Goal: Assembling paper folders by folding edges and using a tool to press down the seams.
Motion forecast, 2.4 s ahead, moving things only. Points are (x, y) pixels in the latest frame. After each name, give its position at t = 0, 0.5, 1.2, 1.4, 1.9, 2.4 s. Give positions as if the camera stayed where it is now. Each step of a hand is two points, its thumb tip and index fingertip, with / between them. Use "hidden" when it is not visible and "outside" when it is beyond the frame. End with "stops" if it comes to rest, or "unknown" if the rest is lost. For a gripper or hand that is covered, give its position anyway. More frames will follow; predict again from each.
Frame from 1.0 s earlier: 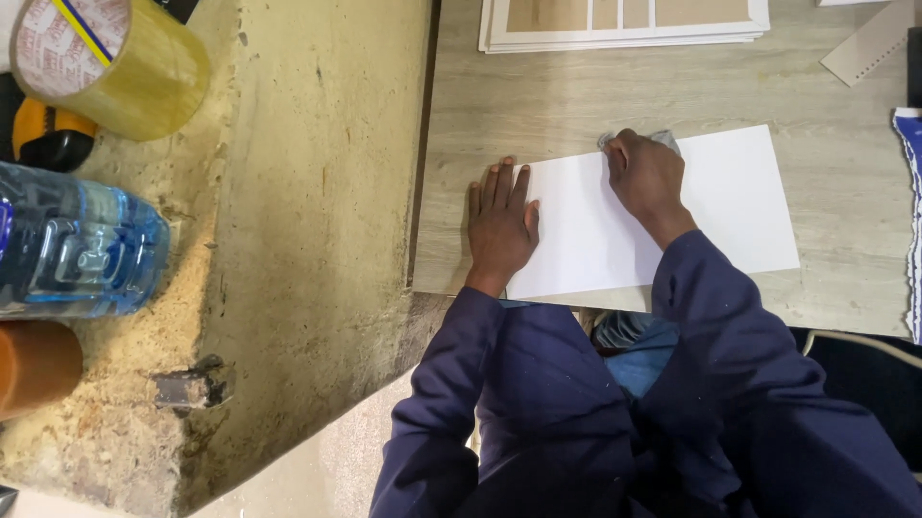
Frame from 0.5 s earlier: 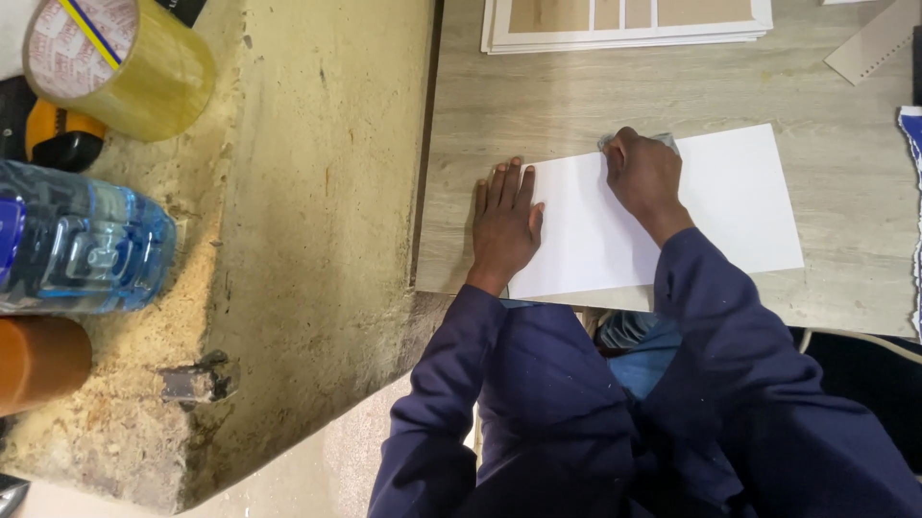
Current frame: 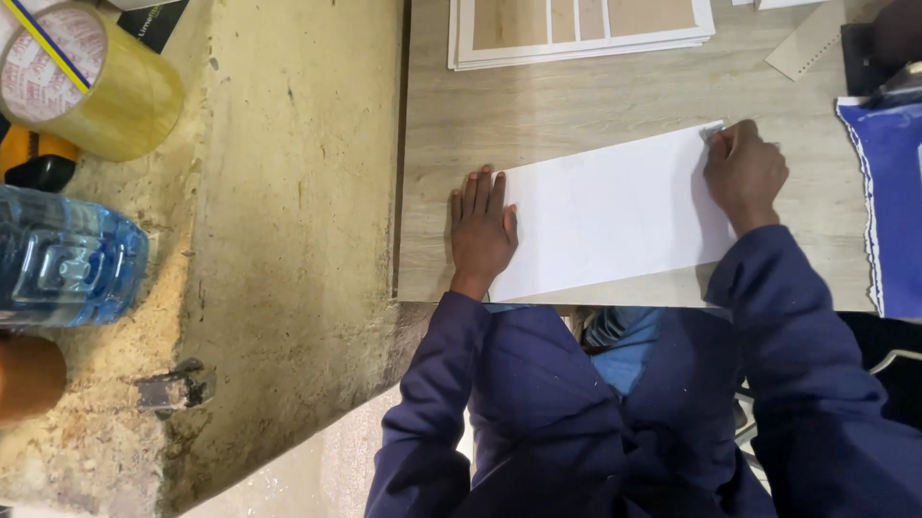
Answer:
small crumpled grey pressing pad: (729, 138) (711, 229) (705, 247) (666, 266) (688, 262) (703, 250)
right hand: (712, 137)/(723, 141) (683, 242)/(692, 244) (684, 251)/(684, 257) (653, 266)/(651, 274) (665, 264)/(670, 272) (675, 260)/(683, 268)

